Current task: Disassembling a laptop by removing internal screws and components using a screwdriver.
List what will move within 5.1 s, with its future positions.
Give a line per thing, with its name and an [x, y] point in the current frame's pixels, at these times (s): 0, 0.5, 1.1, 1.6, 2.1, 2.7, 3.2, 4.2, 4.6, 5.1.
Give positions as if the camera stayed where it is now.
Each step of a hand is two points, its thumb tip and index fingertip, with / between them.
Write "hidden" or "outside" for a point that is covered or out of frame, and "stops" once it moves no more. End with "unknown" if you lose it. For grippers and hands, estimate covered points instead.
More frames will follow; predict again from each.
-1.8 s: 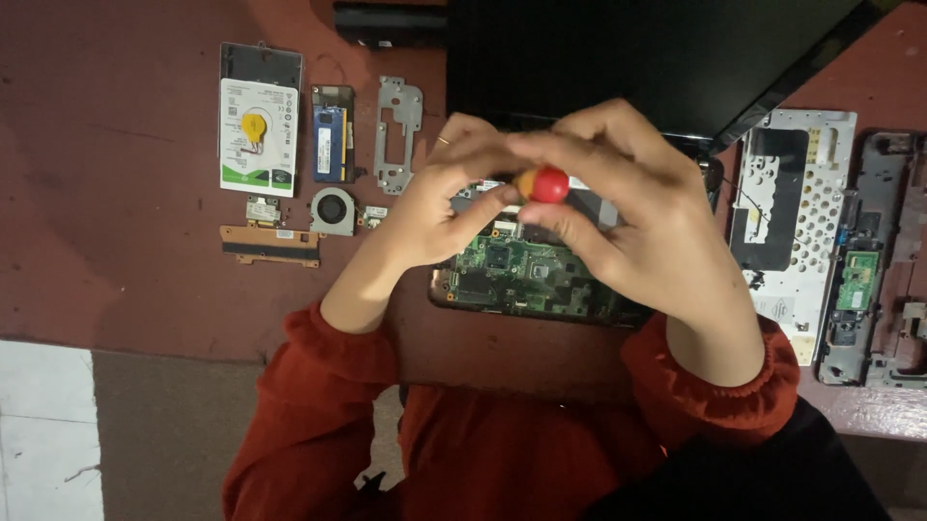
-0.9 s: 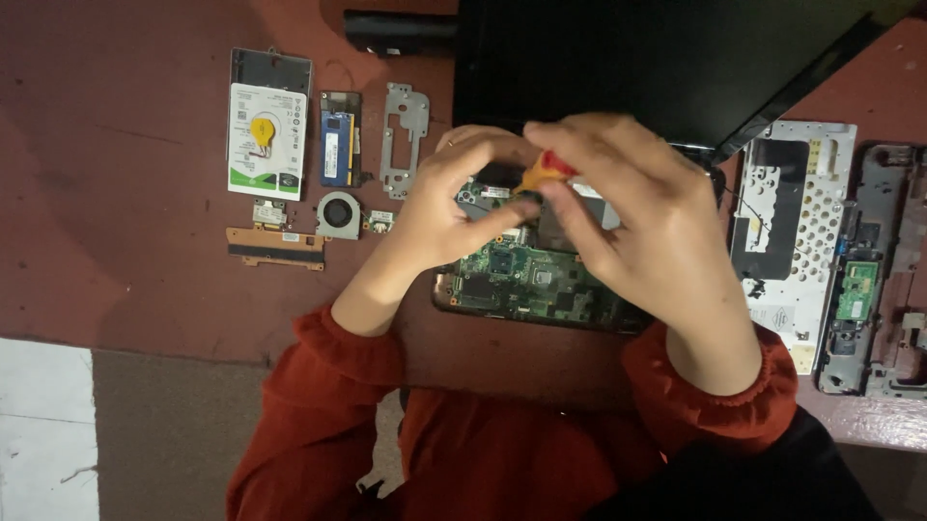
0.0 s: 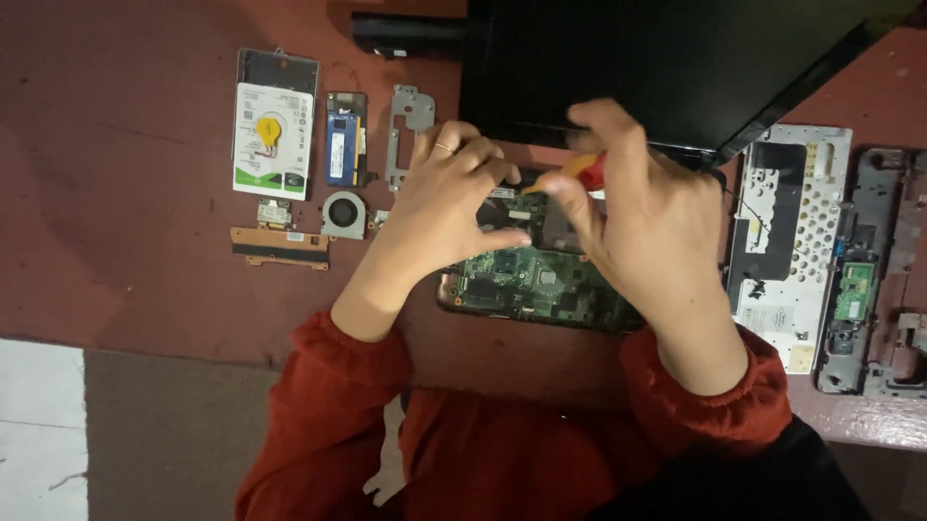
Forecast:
yellow screwdriver with red cap: [571, 174] [585, 202] [600, 226] [564, 249] [576, 217] [600, 211] [599, 210] [557, 215] [579, 218] [568, 213]
left hand: [525, 244]/[505, 179] [525, 237]/[509, 183] [491, 214]/[503, 204] [343, 273]/[372, 257] [351, 253]/[360, 247] [356, 254]/[363, 246] [363, 256]/[365, 250] [455, 211]/[467, 209] [521, 161]/[538, 96] [550, 213]/[569, 194]
right hand: [544, 185]/[584, 115] [603, 222]/[610, 194] [633, 244]/[651, 234] [587, 260]/[612, 242] [595, 212]/[642, 172] [621, 198]/[663, 202] [616, 199]/[660, 192] [544, 228]/[554, 195] [568, 232]/[549, 201] [572, 236]/[560, 198]

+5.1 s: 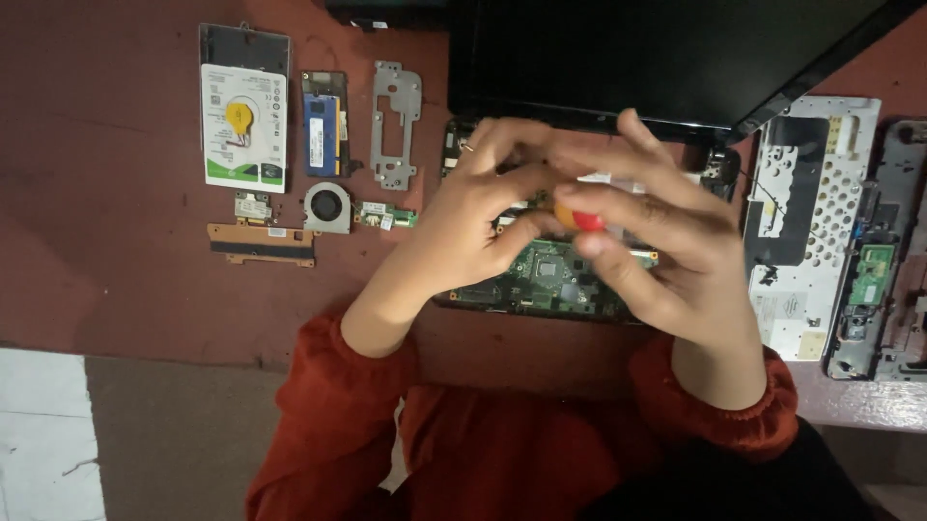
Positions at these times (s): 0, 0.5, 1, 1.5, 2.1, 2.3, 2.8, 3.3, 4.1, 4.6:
yellow screwdriver with red cap: [574, 216] [578, 223] [590, 238] [593, 231] [584, 237] [597, 213] [592, 232] [599, 201] [683, 186] [597, 247]
left hand: [552, 208]/[573, 187] [580, 237]/[574, 206] [585, 252]/[585, 202] [576, 233]/[590, 212] [578, 228]/[607, 208] [563, 218]/[584, 198] [582, 242]/[586, 192] [563, 260]/[540, 176] [506, 186]/[496, 181] [336, 249]/[339, 253]
right hand: [578, 240]/[565, 198] [558, 252]/[573, 205] [571, 255]/[572, 220] [587, 249]/[584, 208] [591, 237]/[571, 207] [606, 229]/[592, 188] [574, 263]/[574, 202] [579, 220]/[593, 171] [688, 198]/[764, 164] [601, 257]/[653, 241]

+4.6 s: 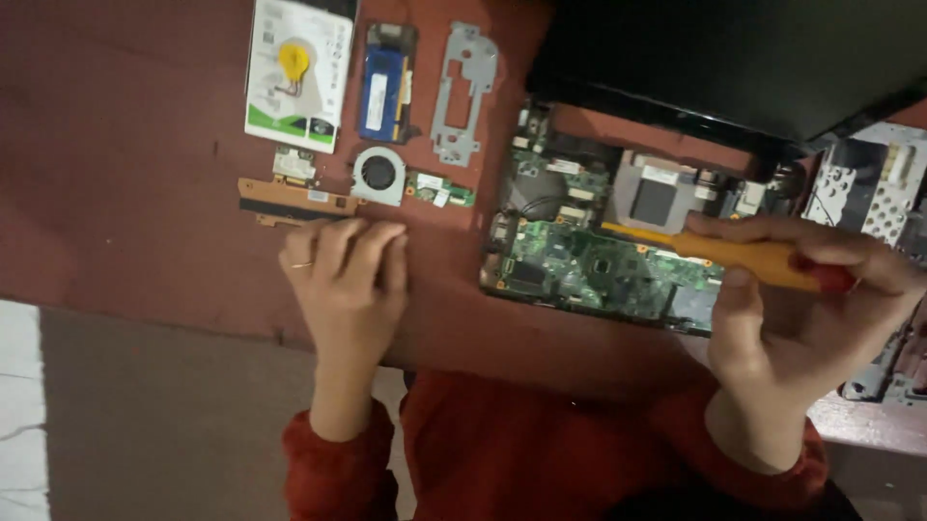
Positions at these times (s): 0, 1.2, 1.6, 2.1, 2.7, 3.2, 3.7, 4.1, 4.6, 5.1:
yellow screwdriver with red cap: [731, 255] [568, 238] [546, 236] [624, 237] [592, 265] [605, 241] [615, 243] [628, 233] [622, 239] [624, 244]
left hand: [392, 227]/[397, 231] [416, 232]/[404, 217] [403, 212]/[405, 181] [589, 239]/[609, 230] [570, 262]/[581, 235] [574, 258]/[591, 248] [569, 244]/[590, 222] [565, 243]/[596, 216] [581, 251]/[604, 232] [547, 281]/[546, 198]
right hand: [734, 266]/[808, 256] [552, 275]/[570, 236] [563, 278]/[557, 275] [611, 275]/[567, 237] [583, 285]/[576, 248] [621, 255]/[607, 213] [649, 269]/[605, 235] [632, 255]/[670, 199] [609, 258]/[634, 208] [646, 260]/[616, 225]

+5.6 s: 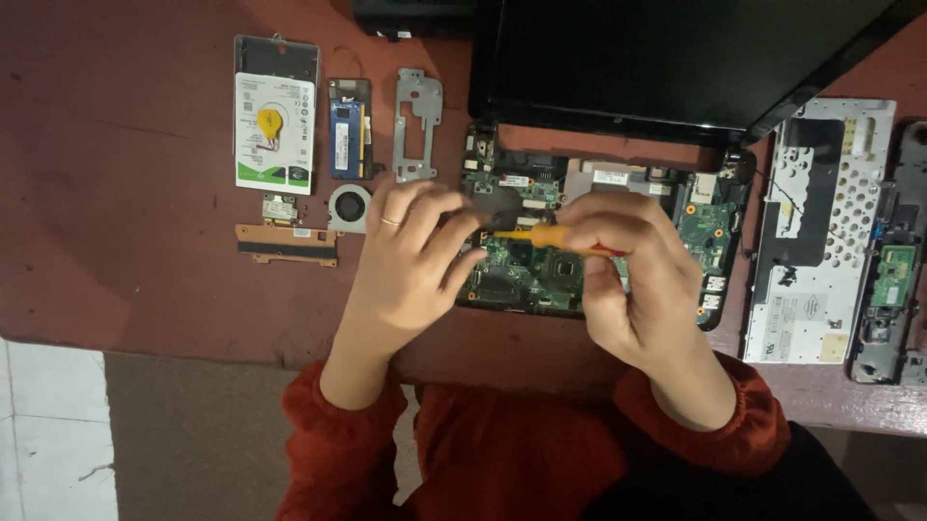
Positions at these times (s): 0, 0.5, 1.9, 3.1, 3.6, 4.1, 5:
yellow screwdriver with red cap: [558, 237] [572, 250] [761, 245] [738, 363] [683, 381] [706, 391] [710, 367]
left hand: [487, 246]/[476, 222] [482, 241]/[477, 242] [410, 272]/[394, 262] [607, 321]/[607, 291] [605, 316]/[608, 292] [630, 335]/[624, 293] [682, 367]/[674, 337]
right hand: [599, 246]/[577, 239] [620, 262]/[601, 255] [797, 248]/[833, 217] [706, 366]/[778, 372] [671, 420]/[672, 419] [703, 467]/[700, 449] [742, 395]/[704, 370]

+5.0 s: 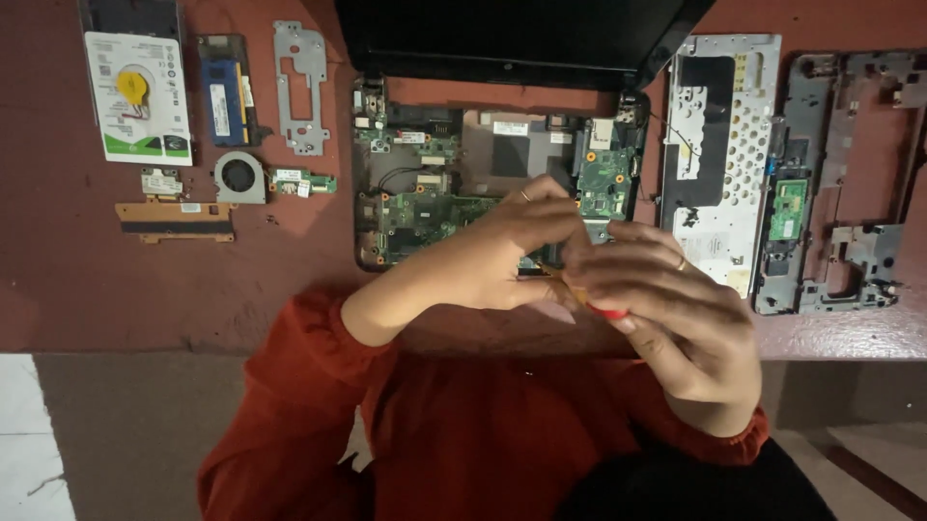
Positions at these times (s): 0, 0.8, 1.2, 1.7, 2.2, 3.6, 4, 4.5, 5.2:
yellow screwdriver with red cap: [591, 297] [587, 291] [586, 290] [594, 287] [603, 303] [634, 296] [653, 294] [707, 289] [514, 230]
left hand: [580, 304]/[571, 275] [581, 319]/[584, 286] [584, 316]/[599, 276] [580, 299]/[585, 278] [590, 314]/[600, 283] [524, 261]/[528, 254] [533, 270]/[536, 257] [543, 276]/[532, 267] [243, 229]/[237, 240]
right hand: [620, 320]/[586, 300] [604, 338]/[593, 326] [596, 347]/[588, 308] [607, 339]/[589, 314] [604, 336]/[595, 290] [626, 284]/[645, 289] [648, 287]/[673, 294] [712, 270]/[750, 281] [514, 217]/[553, 206]

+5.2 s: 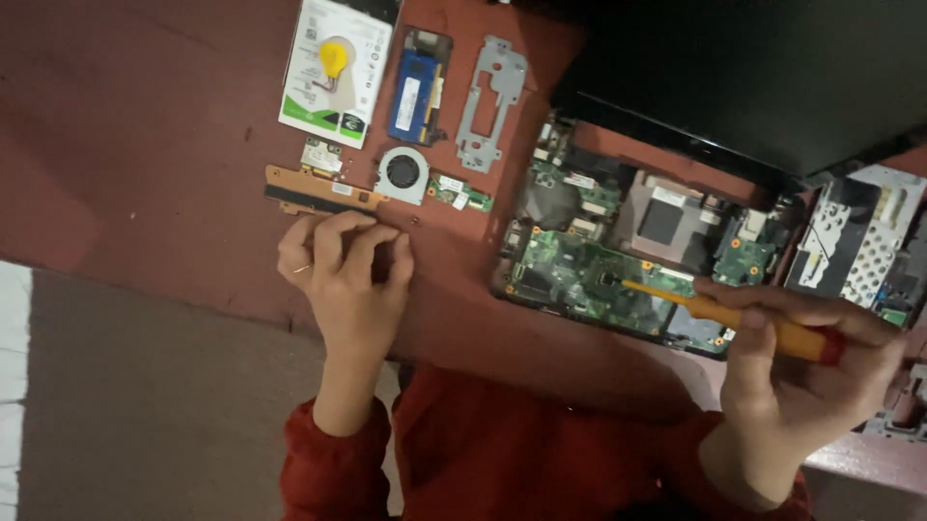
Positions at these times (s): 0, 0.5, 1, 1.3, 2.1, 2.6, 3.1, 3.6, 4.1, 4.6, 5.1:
yellow screwdriver with red cap: [742, 320] [748, 307] [868, 360] outside [906, 252] outside outside outside outside outside outside
left hand: [396, 226]/[388, 236] [392, 209]/[387, 223] [495, 228]/[490, 221] [558, 227]/[557, 217] [672, 280]/[708, 268] [678, 283]/[706, 269] [701, 277]/[711, 264] [902, 228]/outside [896, 229]/[913, 215] [855, 240]/[920, 199] [881, 235]/[902, 195]
right hand: [751, 310]/[799, 312] [752, 286]/[803, 288] [888, 336]/outside outside [893, 222]/outside outside outside outside outside outside outside

